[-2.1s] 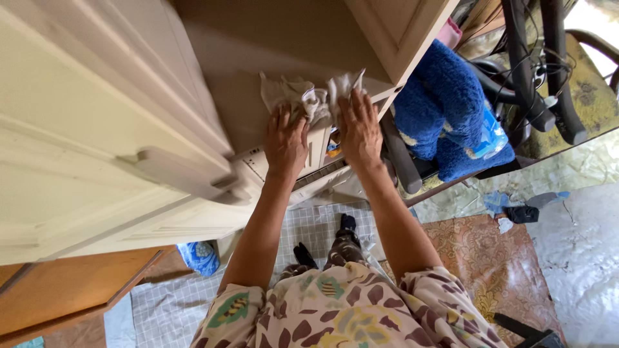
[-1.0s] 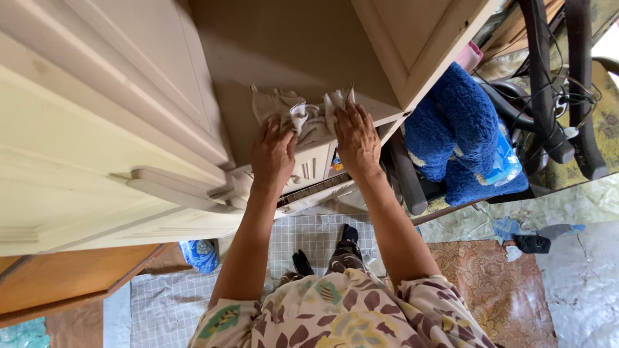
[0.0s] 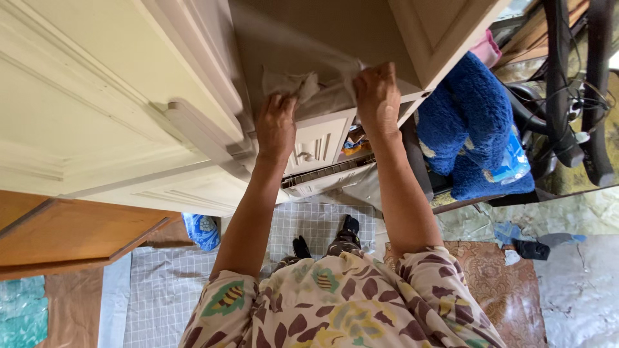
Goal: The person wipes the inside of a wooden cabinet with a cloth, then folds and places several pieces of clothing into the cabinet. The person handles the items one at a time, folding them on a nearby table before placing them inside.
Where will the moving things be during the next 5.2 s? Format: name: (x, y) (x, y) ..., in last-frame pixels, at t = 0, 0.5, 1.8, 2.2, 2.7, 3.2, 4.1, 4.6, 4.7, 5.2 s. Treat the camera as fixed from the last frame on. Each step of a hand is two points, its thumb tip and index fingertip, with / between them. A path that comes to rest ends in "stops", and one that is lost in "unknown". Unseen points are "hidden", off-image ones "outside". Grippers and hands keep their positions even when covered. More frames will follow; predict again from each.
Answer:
off-white cleaning cloth: (317, 91) (329, 79) (298, 83) (284, 85) (329, 86) (290, 90) (342, 99) (340, 100) (340, 97) (312, 105)
left hand: (294, 102)/(295, 96) (311, 96)/(303, 74) (294, 109)/(290, 88) (285, 110)/(281, 90) (330, 111)/(329, 88) (289, 119)/(283, 94) (347, 125)/(343, 102) (346, 126)/(342, 106) (344, 124)/(341, 104) (319, 130)/(313, 111)
right hand: (357, 75)/(361, 79) (366, 79)/(375, 59) (312, 88)/(313, 71) (302, 90)/(302, 77) (351, 91)/(353, 76) (310, 96)/(311, 81) (372, 107)/(371, 92) (365, 102)/(367, 86) (364, 103)/(366, 86) (331, 111)/(331, 95)

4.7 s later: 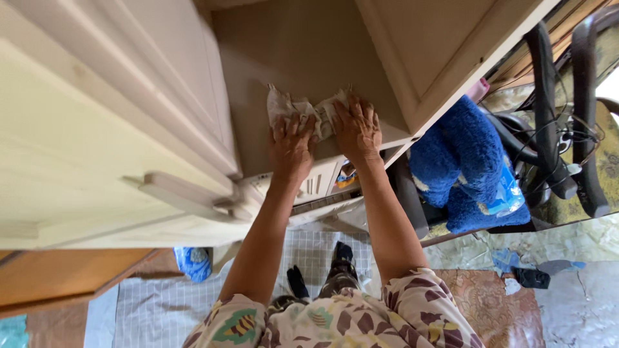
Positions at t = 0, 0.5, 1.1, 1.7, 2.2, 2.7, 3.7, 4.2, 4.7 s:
off-white cleaning cloth: (311, 111) (282, 117) (305, 130) (353, 95) (343, 100) (311, 96) (295, 102) (295, 98) (301, 104)
left hand: (315, 137)/(312, 117) (288, 142)/(283, 123) (288, 147)/(295, 130) (331, 118)/(337, 97) (329, 120)/(334, 103) (296, 120)/(297, 99) (293, 117)/(286, 104) (291, 113)/(285, 98) (297, 118)/(291, 107)
right hand: (334, 119)/(337, 102) (300, 124)/(302, 109) (326, 137)/(325, 124) (365, 118)/(360, 91) (354, 122)/(362, 99) (323, 108)/(323, 92) (309, 100)/(304, 87) (308, 96)/(303, 85) (316, 110)/(308, 96)

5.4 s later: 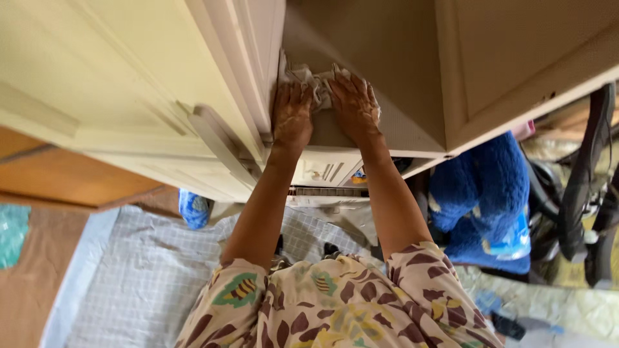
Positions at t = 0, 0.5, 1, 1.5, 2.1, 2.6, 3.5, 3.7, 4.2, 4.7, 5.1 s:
off-white cleaning cloth: (318, 87) (327, 101) (348, 114) (370, 87) (355, 92) (358, 109) (354, 107) (354, 96) (341, 107) (356, 105) (361, 94)
left hand: (304, 107)/(309, 86) (311, 121)/(321, 101) (333, 137)/(340, 117) (346, 105)/(360, 85) (345, 113)/(340, 102) (331, 107)/(327, 90) (349, 111)/(349, 89) (348, 102)/(349, 80) (329, 115)/(329, 93) (346, 107)/(346, 86) (353, 102)/(354, 81)
right hand: (332, 94)/(332, 80) (346, 107)/(349, 95) (366, 126)/(369, 112) (387, 96)/(390, 80) (373, 103)/(374, 89) (384, 108)/(397, 106) (371, 107)/(381, 92) (372, 93)/(382, 79) (351, 115)/(365, 97) (368, 104)/(379, 92) (375, 95)/(389, 78)

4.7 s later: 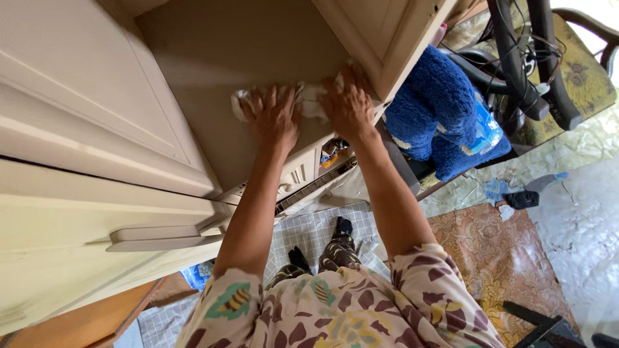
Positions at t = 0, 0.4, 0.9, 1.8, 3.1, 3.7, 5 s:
off-white cleaning cloth: (308, 100) (309, 86) (299, 98) (334, 79) (285, 103) (339, 93) (324, 99)
left hand: (298, 105)/(291, 84) (303, 97)/(297, 75) (290, 108)/(283, 87) (284, 100)/(281, 81) (280, 117)/(258, 95) (331, 107)/(314, 84) (316, 116)/(300, 97)
right hand: (319, 94)/(325, 78) (323, 83)/(331, 60) (312, 99)/(317, 77) (382, 80)/(386, 67) (296, 101)/(304, 73) (358, 89)/(370, 65) (342, 93)/(348, 72)

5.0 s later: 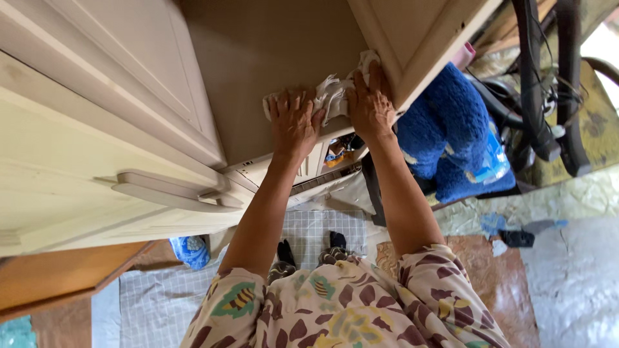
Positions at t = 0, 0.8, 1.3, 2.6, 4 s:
off-white cleaning cloth: (331, 95) (240, 101) (221, 97) (246, 116) (339, 95)
left hand: (322, 111)/(308, 92) (236, 118)/(219, 102) (218, 112)/(202, 96) (236, 130)/(224, 109) (337, 111)/(318, 91)
right hand: (349, 90)/(357, 70) (253, 100)/(250, 81) (232, 96)/(231, 78) (263, 114)/(269, 93) (356, 95)/(359, 78)

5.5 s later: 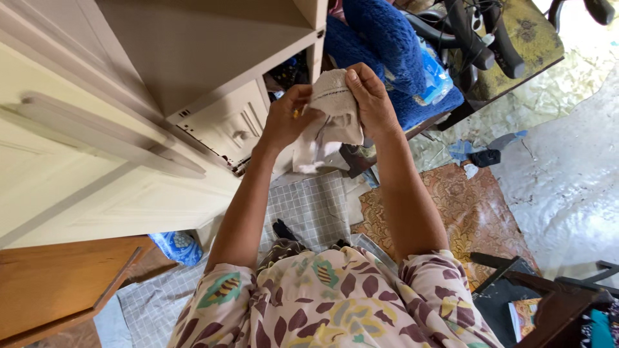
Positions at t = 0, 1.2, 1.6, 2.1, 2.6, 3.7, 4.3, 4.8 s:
off-white cleaning cloth: (329, 116) (308, 137) (317, 128) (318, 133) (346, 138) (437, 147) (410, 166) (523, 70)
left hand: (324, 112)/(318, 89) (317, 107)/(314, 99) (320, 102)/(314, 96) (323, 103)/(322, 97) (338, 129)/(340, 118) (431, 94)/(447, 94) (415, 131)/(413, 128) (453, 96)/(454, 94)
right hand: (350, 71)/(345, 82) (329, 121)/(331, 115) (329, 118)/(330, 114) (331, 129)/(334, 125) (368, 146)/(380, 120) (482, 138)/(477, 135) (440, 158)/(436, 158) (507, 112)/(495, 118)

